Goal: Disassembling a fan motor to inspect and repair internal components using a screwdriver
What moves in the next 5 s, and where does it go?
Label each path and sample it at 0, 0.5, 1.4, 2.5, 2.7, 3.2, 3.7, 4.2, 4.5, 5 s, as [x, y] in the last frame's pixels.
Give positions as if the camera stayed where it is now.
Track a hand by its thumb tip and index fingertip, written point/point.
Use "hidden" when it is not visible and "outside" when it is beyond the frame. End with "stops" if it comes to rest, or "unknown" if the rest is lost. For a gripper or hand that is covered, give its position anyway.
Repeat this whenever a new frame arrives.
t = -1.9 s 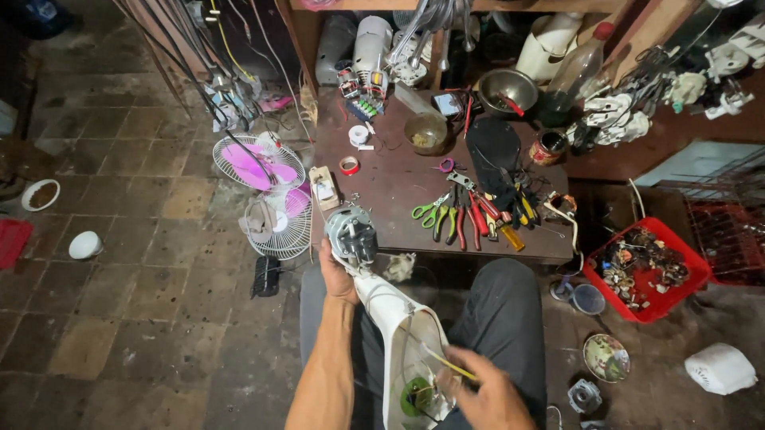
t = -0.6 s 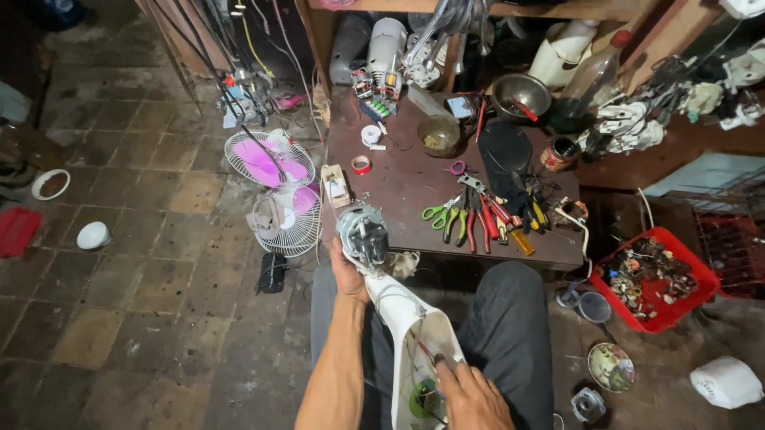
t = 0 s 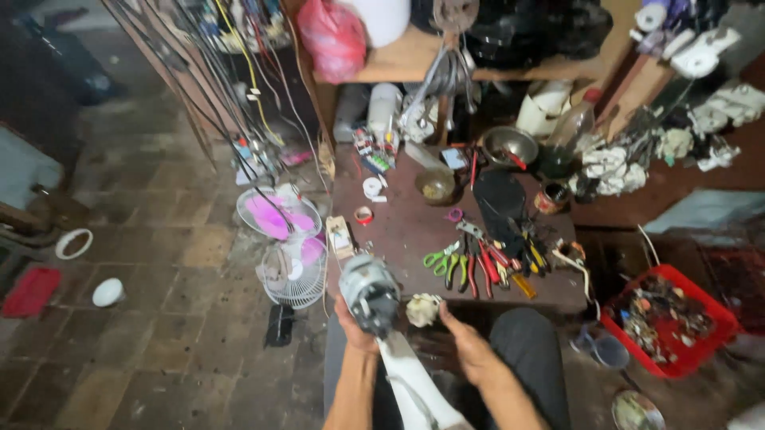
fan motor on white plastic stand: [390, 338] [390, 332] [396, 307] [401, 297] [400, 300] [398, 295] [397, 293] stops
red-handled screwdriver: [498, 256] [498, 256] [487, 252] [455, 303] [450, 303] [452, 293] [447, 286] [453, 285] [464, 284] [460, 288]
black plastic gearbox: [379, 307] [402, 300] [406, 282] [422, 269] [423, 274] [419, 270] [418, 267] stops
left hand: [338, 297]/[364, 278] [351, 303]/[376, 283] [363, 269]/[393, 263] [380, 258]/[403, 260] [381, 258]/[401, 258] [380, 255]/[405, 259] [377, 253]/[405, 258] [379, 251]/[404, 261] stops
right hand: [449, 309]/[427, 314] [433, 318]/[403, 328] [491, 259]/[493, 246] [461, 318]/[452, 299] [455, 315]/[446, 298] [455, 300]/[452, 303] [445, 296]/[451, 272] [443, 295]/[452, 283] [439, 289]/[446, 279] [429, 292]/[442, 284]

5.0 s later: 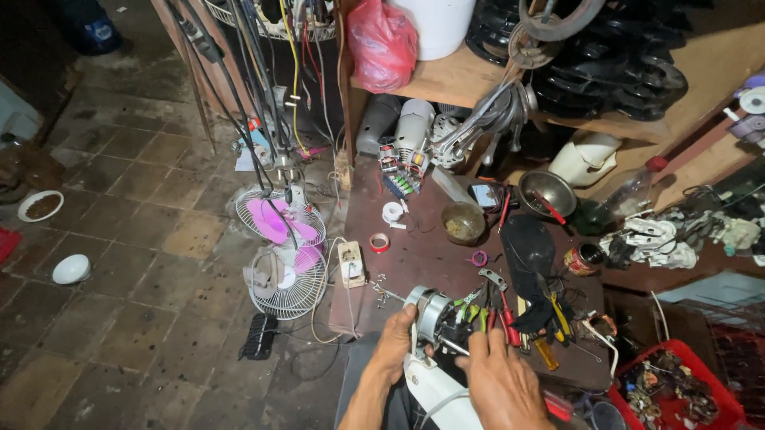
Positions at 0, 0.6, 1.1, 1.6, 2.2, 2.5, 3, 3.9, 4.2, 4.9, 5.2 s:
fan motor on white plastic stand: [421, 356] [420, 357] [421, 357] [420, 354] [417, 354] [414, 354] [412, 355] [403, 347] [402, 350] [413, 354] [411, 356]
red-handled screwdriver: [508, 375] [512, 379] [515, 377] [504, 381] [495, 371] [492, 372] [486, 376] [499, 322] [515, 312] [504, 355] [494, 360]
black plastic gearbox: [452, 328] [452, 329] [457, 326] [455, 327] [451, 327] [449, 327] [446, 327] [418, 332] [412, 329] [424, 333] [423, 335]
left hand: [412, 308]/[431, 321] [413, 307]/[431, 321] [412, 308]/[431, 319] [409, 307]/[427, 316] [407, 307]/[425, 314] [405, 307]/[423, 312] [402, 306]/[421, 313] [373, 307]/[401, 307] [368, 307]/[396, 309] [383, 305]/[412, 304] [385, 306]/[413, 307]
right hand: [462, 364]/[478, 356] [462, 361]/[469, 356] [441, 350]/[455, 350] [446, 357]/[449, 344] [444, 354]/[449, 340] [442, 353]/[446, 339] [435, 349]/[442, 336] [434, 301]/[436, 294] [453, 290]/[450, 287] [496, 362]/[487, 336] [487, 367]/[473, 343]

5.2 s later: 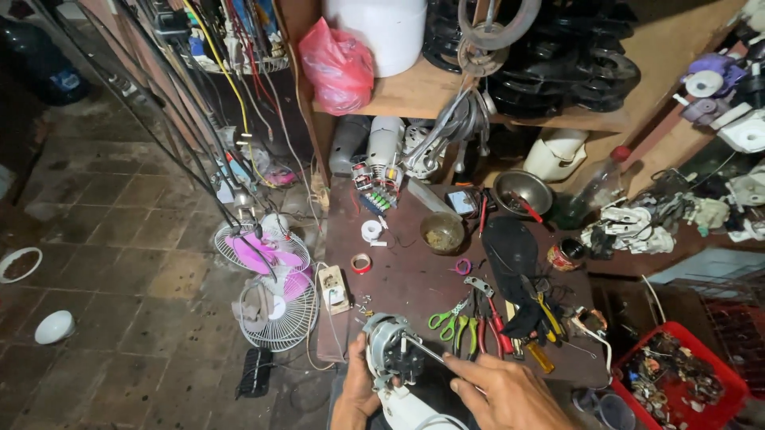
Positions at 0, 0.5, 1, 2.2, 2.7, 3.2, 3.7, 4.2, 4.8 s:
red-handled screwdriver: [469, 379] [471, 379] [472, 374] [484, 360] [488, 356] [490, 355] [499, 354] [470, 339] [467, 339]
black plastic gearbox: [403, 357] [405, 361] [409, 360] [424, 354] [424, 354] [423, 354] [421, 355] [416, 357] [410, 359]
left hand: [361, 332]/[392, 328] [363, 333]/[393, 329] [366, 332]/[398, 332] [380, 331]/[406, 330] [379, 332]/[404, 334] [379, 332]/[406, 333] [377, 331]/[405, 329] [372, 330]/[405, 329] [367, 332]/[402, 333]
right hand: [462, 388]/[447, 364] [462, 384]/[451, 363] [460, 374]/[449, 368] [461, 359]/[468, 344] [461, 357]/[458, 342] [459, 357]/[452, 340] [453, 346]/[444, 337] [418, 336]/[435, 345] [415, 343]/[421, 341]

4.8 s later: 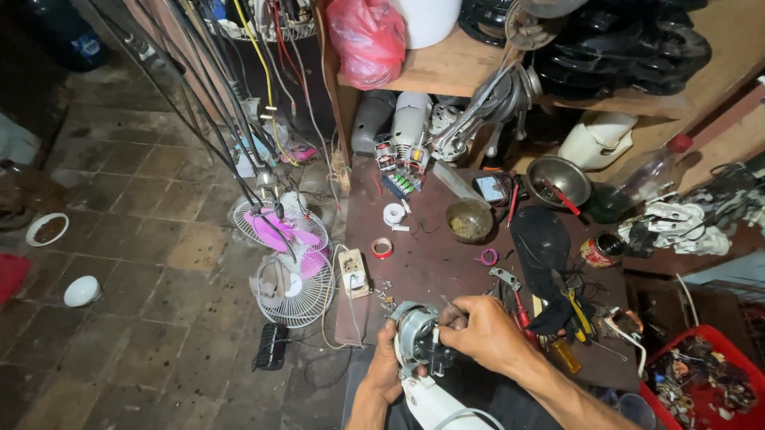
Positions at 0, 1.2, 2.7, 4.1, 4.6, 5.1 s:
fan motor on white plastic stand: [417, 371] [398, 368] [406, 369] [416, 370] stops
red-handled screwdriver: [500, 333] [498, 347] [502, 391] [511, 367] [513, 368] [518, 372]
black plastic gearbox: [434, 348] [400, 348] [414, 344] [436, 343] stops
left hand: [391, 318]/[425, 320] [361, 323]/[395, 319] [376, 321]/[404, 315] [389, 318]/[417, 317] stops
right hand: [443, 333]/[449, 332] [487, 354]/[481, 335] [480, 387]/[492, 392] [482, 358]/[480, 344] [483, 362]/[475, 341] [469, 360]/[466, 345]

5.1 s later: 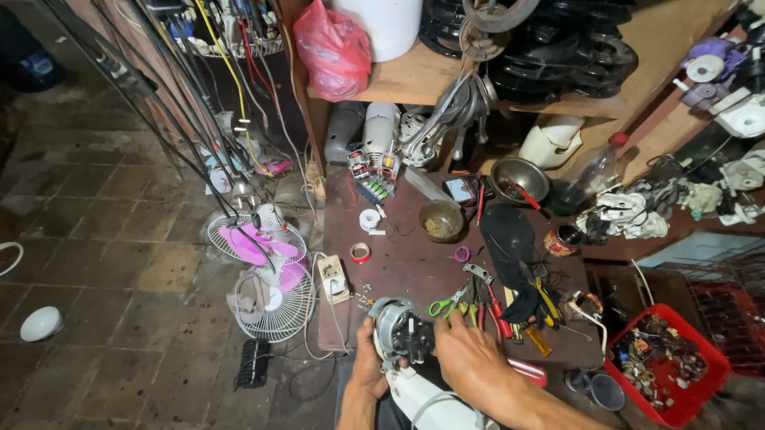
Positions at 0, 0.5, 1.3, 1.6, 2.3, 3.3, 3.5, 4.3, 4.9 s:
fan motor on white plastic stand: [399, 365] [390, 367] [379, 365] [384, 365] [388, 362] [388, 360] [388, 358] [392, 358] [394, 355]
red-handled screwdriver: [493, 357] [466, 360] [487, 303] stops
black plastic gearbox: [416, 338] [394, 344] [376, 348] [382, 356] [386, 351] [450, 278] [442, 271] stops
cream plastic gearbox: [411, 325] [411, 325] [411, 325] [411, 325] [411, 325] [411, 325] [411, 325] [426, 296] [441, 330]
left hand: [367, 318]/[397, 314] [354, 321]/[385, 312] [342, 326]/[370, 319] [388, 355]/[355, 327] [347, 326]/[379, 317] [349, 322]/[387, 311] [348, 319]/[388, 310] [353, 318]/[390, 307] [362, 317]/[396, 309]
right hand: [448, 351]/[444, 337] [435, 347]/[435, 341] [430, 312]/[430, 308] [420, 310]/[419, 307] [427, 307]/[426, 299] [445, 284]/[461, 274] [428, 319]/[426, 326] [430, 322]/[435, 290] [444, 359]/[449, 325]

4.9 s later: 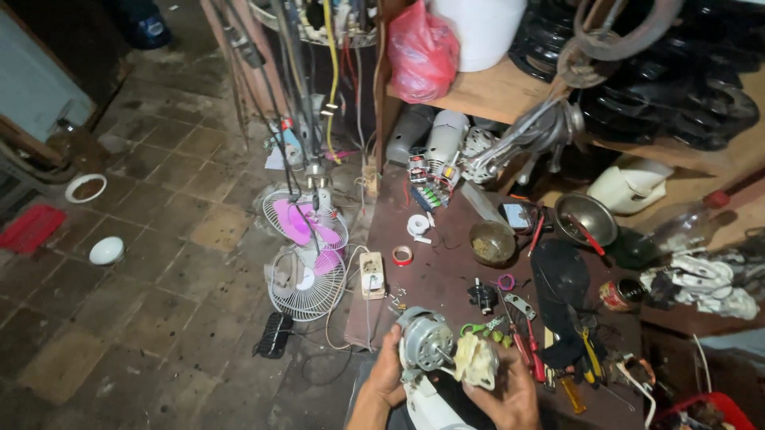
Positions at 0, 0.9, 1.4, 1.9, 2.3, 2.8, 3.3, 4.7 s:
fan motor on white plastic stand: [420, 371] [426, 374] [428, 372] [428, 374] [426, 373] [425, 378] [419, 382] [426, 391]
cream plastic gearbox: [476, 361] [457, 361] [460, 355] [463, 353] [460, 350] [440, 360] [427, 365] [445, 365]
left hand: [395, 325]/[430, 325] [411, 326]/[432, 331] [415, 328]/[434, 335] [416, 330]/[435, 335] [416, 330]/[435, 336] [406, 334]/[435, 333] [393, 334]/[432, 336] [399, 334]/[432, 335]
right hand: [471, 392]/[485, 358] [467, 395]/[467, 364] [470, 387]/[482, 353] [471, 386]/[486, 354] [462, 383]/[482, 345] [441, 394]/[461, 355] [420, 402]/[442, 367] [432, 395]/[460, 341]

